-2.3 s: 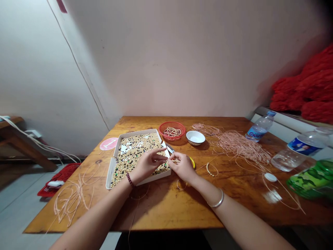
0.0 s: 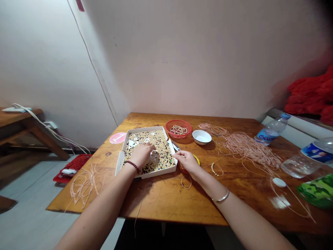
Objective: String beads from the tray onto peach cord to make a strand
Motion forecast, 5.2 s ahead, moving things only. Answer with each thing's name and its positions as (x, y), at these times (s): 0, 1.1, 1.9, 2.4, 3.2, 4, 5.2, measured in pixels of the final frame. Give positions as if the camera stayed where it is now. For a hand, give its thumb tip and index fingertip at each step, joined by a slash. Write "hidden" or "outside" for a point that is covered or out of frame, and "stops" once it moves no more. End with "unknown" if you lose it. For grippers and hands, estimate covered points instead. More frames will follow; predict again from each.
left hand: (152, 152)/(155, 151) (152, 152)/(153, 153) (167, 155)/(166, 156) (168, 160)/(168, 154) (170, 158)/(170, 154) (170, 158)/(170, 158) (170, 159)/(170, 158)

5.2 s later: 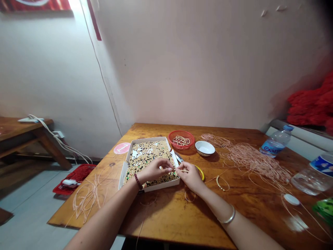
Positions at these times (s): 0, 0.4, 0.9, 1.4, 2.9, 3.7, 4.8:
left hand: (175, 171)/(174, 170) (176, 173)/(174, 172) (178, 167)/(177, 168) (177, 166)/(176, 167) (179, 167)/(181, 166) (179, 166)/(177, 170) (175, 162)/(176, 162)
right hand: (176, 169)/(178, 172) (175, 170)/(177, 172) (178, 163)/(180, 167) (176, 164)/(180, 169) (180, 160)/(180, 166) (185, 156)/(188, 165) (180, 163)/(181, 169)

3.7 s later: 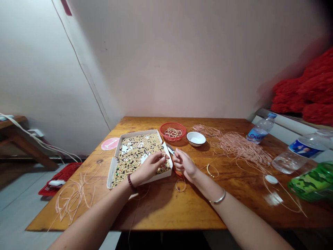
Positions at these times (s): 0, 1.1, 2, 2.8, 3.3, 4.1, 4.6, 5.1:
peach cord with beads: (178, 179) (176, 178) (171, 164) (170, 164) (174, 167) (175, 161) (173, 160) (172, 164)
left hand: (169, 159)/(168, 164) (165, 156)/(166, 156) (168, 164)/(166, 162) (169, 163)/(164, 162) (167, 161)/(163, 161) (163, 158)/(162, 160) (160, 156)/(162, 157) (160, 155)/(161, 158)
right hand: (175, 149)/(179, 158) (170, 157)/(171, 163) (171, 153)/(168, 155) (170, 155)/(167, 158) (173, 152)/(172, 156) (180, 146)/(180, 152) (170, 155)/(169, 158) (167, 161)/(167, 163)

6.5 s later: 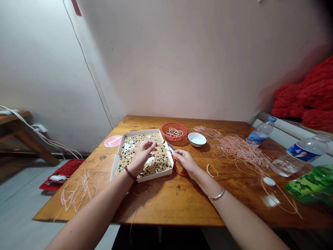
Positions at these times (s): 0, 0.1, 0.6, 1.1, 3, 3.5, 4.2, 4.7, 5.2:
left hand: (158, 143)/(157, 145) (157, 143)/(156, 145) (159, 144)/(157, 146) (158, 144)/(156, 147) (158, 146)/(157, 147) (155, 144)/(154, 146) (163, 150)/(161, 151) (156, 142)/(153, 144) (144, 138)/(142, 141)

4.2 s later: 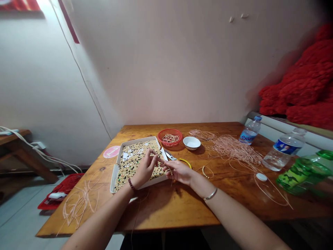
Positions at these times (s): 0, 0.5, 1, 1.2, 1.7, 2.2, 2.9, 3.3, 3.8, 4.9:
peach cord with beads: (171, 172) (172, 170) (176, 165) (177, 163) (189, 159) (193, 160) (196, 166) stops
left hand: (158, 156)/(157, 157) (151, 149)/(149, 152) (141, 147)/(139, 150) (140, 147)/(136, 149) (137, 145)/(134, 148) (135, 146)/(133, 148) (154, 151)/(152, 154) (157, 152)/(155, 155) (160, 155)/(159, 158) (164, 163)/(163, 164)
right hand: (165, 161)/(162, 165) (167, 160)/(165, 161) (173, 155)/(171, 157) (176, 156)/(174, 158) (183, 151)/(183, 158) (188, 152)/(191, 160) (166, 161)/(162, 166) (168, 158)/(166, 163) (171, 153)/(168, 159) (171, 154)/(171, 159)

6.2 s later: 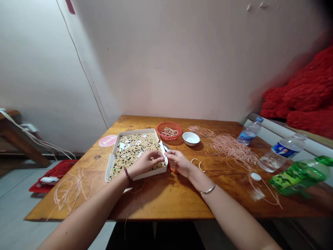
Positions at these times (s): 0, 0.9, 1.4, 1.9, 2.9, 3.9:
left hand: (163, 158)/(162, 160) (153, 168)/(151, 165) (146, 157)/(144, 161) (153, 158)/(150, 165) (155, 160)/(153, 166) (154, 151)/(157, 154)

